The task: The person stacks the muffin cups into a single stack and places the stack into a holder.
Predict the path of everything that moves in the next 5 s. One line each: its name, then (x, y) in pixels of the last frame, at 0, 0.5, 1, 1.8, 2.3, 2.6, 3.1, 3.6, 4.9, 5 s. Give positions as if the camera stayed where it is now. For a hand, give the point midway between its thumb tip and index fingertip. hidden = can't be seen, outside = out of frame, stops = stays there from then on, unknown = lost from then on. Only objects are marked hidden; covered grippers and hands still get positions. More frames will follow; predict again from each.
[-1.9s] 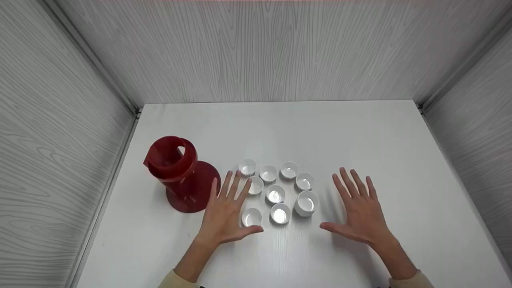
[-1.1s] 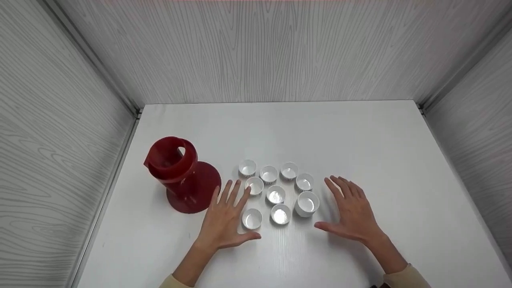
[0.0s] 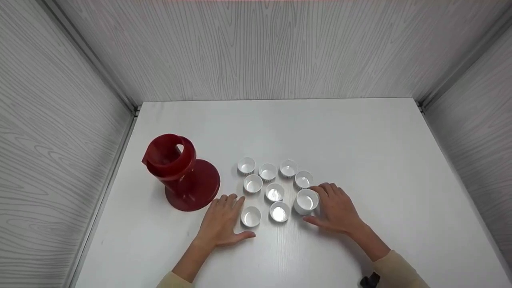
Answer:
white muffin cup: (250, 217) (250, 217) (250, 217) (251, 216) (254, 215) (258, 213) (270, 211) (282, 205) (307, 199) (308, 199)
left hand: (246, 210) (247, 212) (245, 213) (247, 212) (250, 211) (253, 209) (265, 206) (277, 201) (301, 195) (302, 195)

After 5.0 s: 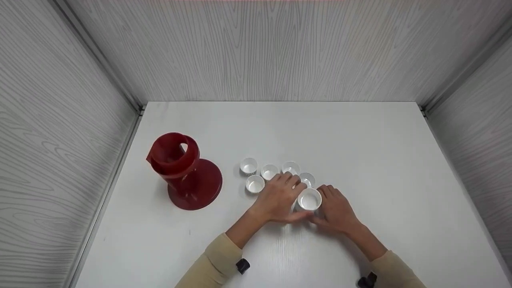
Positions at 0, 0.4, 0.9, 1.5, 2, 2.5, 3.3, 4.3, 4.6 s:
left hand: (304, 196) (302, 195) (303, 196) (303, 197) (302, 197) (293, 197) (278, 204) (275, 209) (276, 208)

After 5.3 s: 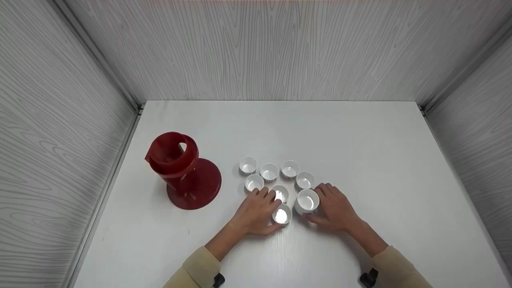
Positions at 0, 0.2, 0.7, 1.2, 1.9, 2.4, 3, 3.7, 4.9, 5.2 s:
white muffin cup: (282, 214) (283, 217) (283, 216) (285, 217) (286, 218) (287, 219) (285, 218) (291, 211) (303, 199) (304, 198)
left hand: (277, 209) (278, 211) (280, 212) (279, 210) (281, 212) (281, 213) (280, 214) (283, 208) (297, 194) (300, 193)

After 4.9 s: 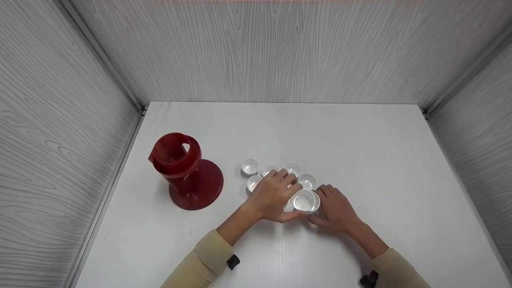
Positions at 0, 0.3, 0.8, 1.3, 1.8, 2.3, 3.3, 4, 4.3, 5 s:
left hand: (298, 196) (301, 195) (304, 195) (306, 195) (305, 195) (304, 196) (303, 196) (301, 196) (297, 194) (283, 191)

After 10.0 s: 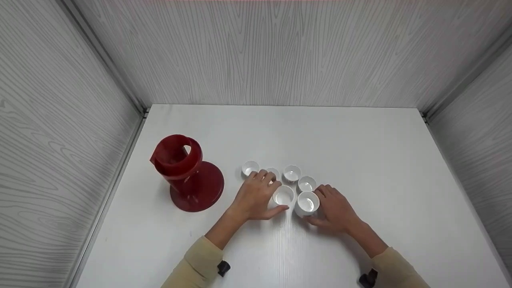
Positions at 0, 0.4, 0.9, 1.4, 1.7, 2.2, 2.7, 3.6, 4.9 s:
white muffin cup: (283, 195) (286, 193) (292, 194) (300, 196) (305, 197) (307, 199) stops
left hand: (279, 191) (282, 189) (288, 190) (297, 192) (301, 194) (303, 197) (304, 196) (303, 198) (298, 198)

